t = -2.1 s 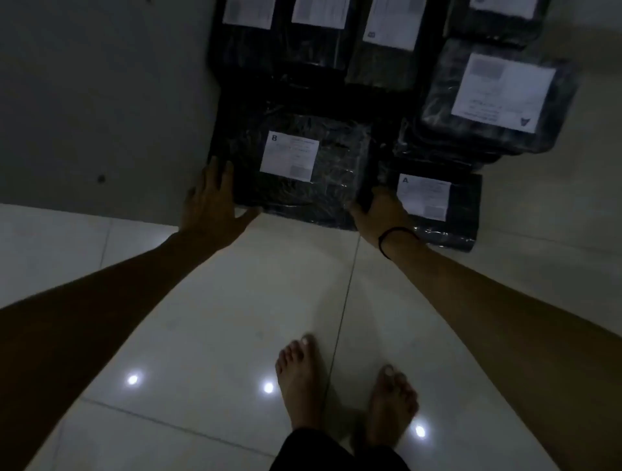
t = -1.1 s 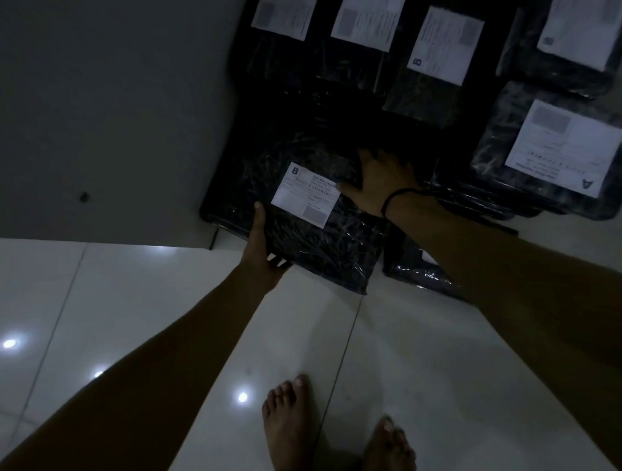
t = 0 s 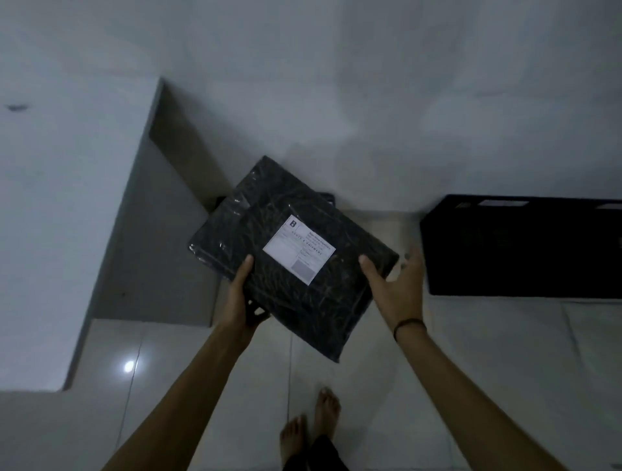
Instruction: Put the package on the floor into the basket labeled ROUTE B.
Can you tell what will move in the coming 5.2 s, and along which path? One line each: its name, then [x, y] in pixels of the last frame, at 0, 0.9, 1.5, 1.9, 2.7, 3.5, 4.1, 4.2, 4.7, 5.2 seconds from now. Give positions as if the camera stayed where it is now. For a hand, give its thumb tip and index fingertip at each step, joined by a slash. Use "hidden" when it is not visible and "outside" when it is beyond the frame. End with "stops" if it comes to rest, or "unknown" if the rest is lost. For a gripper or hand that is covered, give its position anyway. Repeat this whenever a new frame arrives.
large flat black package labeled B: [294, 254] outside outside outside outside outside outside outside outside outside
left hand: [260, 260]/[263, 269] outside outside outside outside outside [612, 245]/[609, 225] [611, 240]/[603, 223] [607, 247]/[592, 249] [620, 259]/[611, 242]
right hand: [362, 261]/[403, 247] outside outside outside outside outside [614, 266]/outside [608, 268]/[621, 249] outside outside

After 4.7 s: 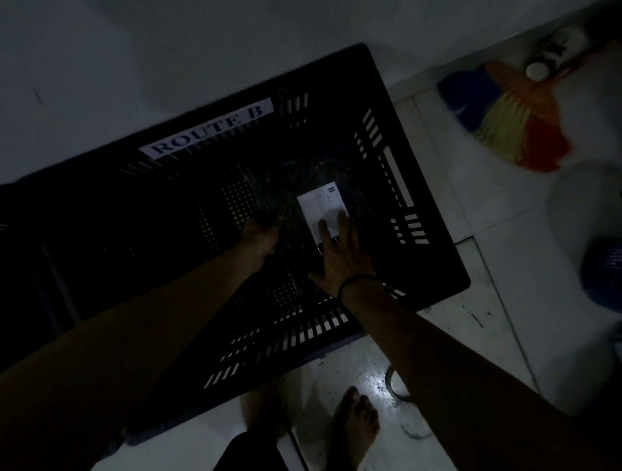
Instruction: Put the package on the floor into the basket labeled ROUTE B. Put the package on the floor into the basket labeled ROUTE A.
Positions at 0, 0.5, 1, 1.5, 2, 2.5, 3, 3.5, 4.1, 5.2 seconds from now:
left hand: [281, 213]/[272, 217] [285, 249]/[274, 203] unknown
right hand: [308, 273]/[322, 217] [321, 282]/[328, 228] unknown

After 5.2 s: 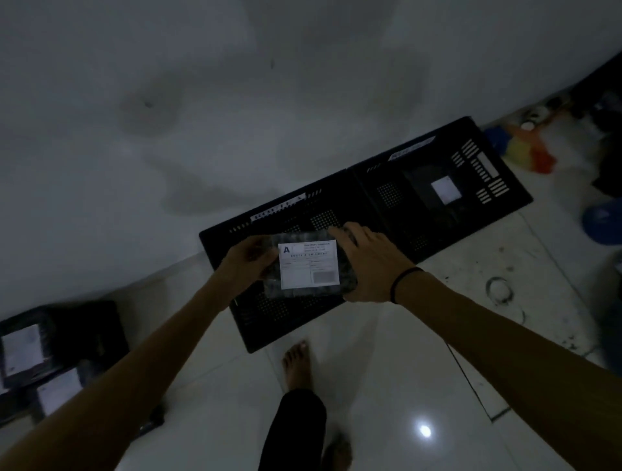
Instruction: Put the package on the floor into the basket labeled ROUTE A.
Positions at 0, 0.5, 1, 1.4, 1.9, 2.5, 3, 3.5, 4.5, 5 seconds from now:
small gray-black wrapped package labeled A: [308, 264] [314, 239] [320, 226] stops
thick black package labeled A: [112, 424] [112, 424] [112, 424] [112, 424] [112, 424] [112, 424] [112, 424] [113, 423] outside [133, 425]
left hand: [274, 251]/[274, 246] [300, 243]/[297, 241] [312, 238]/[308, 235] [300, 233]/[293, 233] [213, 317]/[190, 304] outside outside [96, 445]/[79, 439] outside [39, 452]/[82, 415]
right hand: [343, 298]/[335, 228] [344, 242]/[325, 209] [330, 241]/[323, 220] [325, 244]/[322, 221] [275, 296]/[264, 273] outside outside/[127, 449] [123, 415]/[143, 381] outside/[38, 401] [159, 423]/[195, 373]

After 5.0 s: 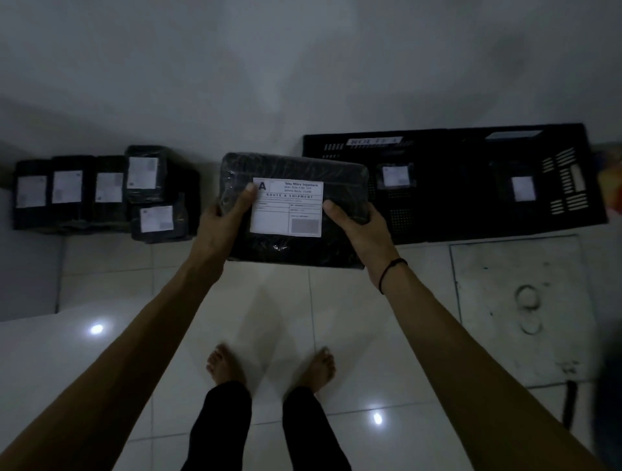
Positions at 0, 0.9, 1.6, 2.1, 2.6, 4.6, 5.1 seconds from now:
thick black package labeled A: [293, 210] [412, 191] [394, 211] [404, 194] [396, 206] [411, 208] [405, 212]
left hand: [251, 188]/[252, 194] [398, 179]/[386, 185] [376, 210]/[376, 215] [404, 176]/[400, 174] [359, 277]/[347, 271] [400, 211]/[386, 192] [390, 233]/[397, 203]
right hand: [324, 206]/[336, 199] [429, 186]/[433, 200] [404, 213]/[413, 207] [407, 204]/[422, 208] [387, 208]/[410, 182] [403, 232]/[405, 204] [409, 228]/[401, 205]

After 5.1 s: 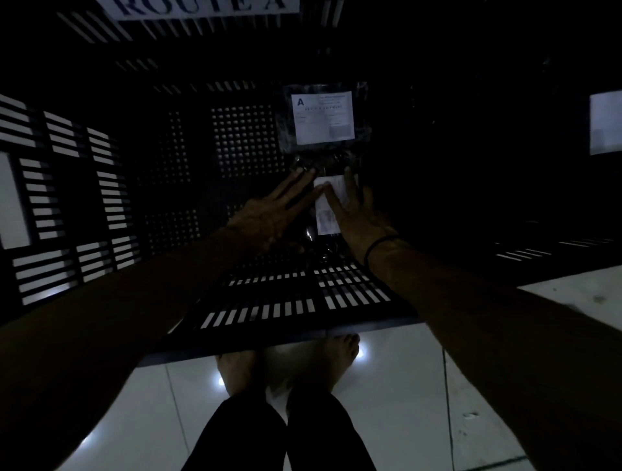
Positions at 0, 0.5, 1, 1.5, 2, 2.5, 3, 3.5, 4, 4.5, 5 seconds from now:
left hand: [306, 250]/[318, 181] [301, 247]/[293, 166] outside unknown
right hand: [349, 234]/[331, 182] [338, 240]/[346, 179] [35, 341]/[81, 228] unknown

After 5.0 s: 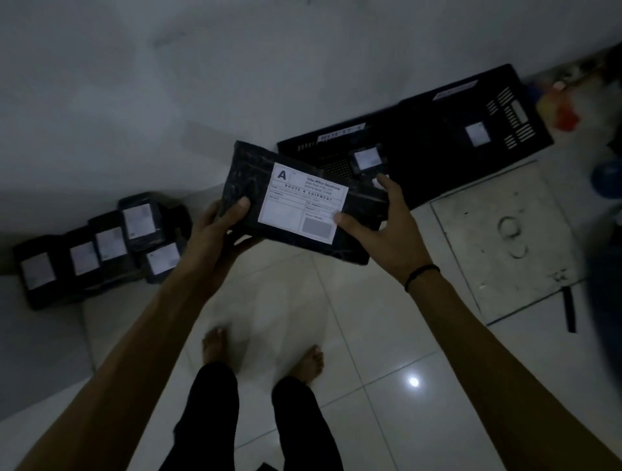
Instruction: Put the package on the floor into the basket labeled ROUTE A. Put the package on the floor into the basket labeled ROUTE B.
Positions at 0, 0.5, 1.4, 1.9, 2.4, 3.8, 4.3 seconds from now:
oblong black package labeled A: [304, 204] [362, 196] [324, 170] [325, 170] [325, 170] [325, 170] hidden
left hand: [253, 206]/[253, 199] [341, 182]/[330, 189] unknown
right hand: [336, 221]/[380, 175] [367, 234]/[388, 186] [339, 183]/[326, 158] [342, 178]/[335, 154] [346, 193]/[345, 175] [88, 303]/[101, 282] [93, 283]/[104, 270]

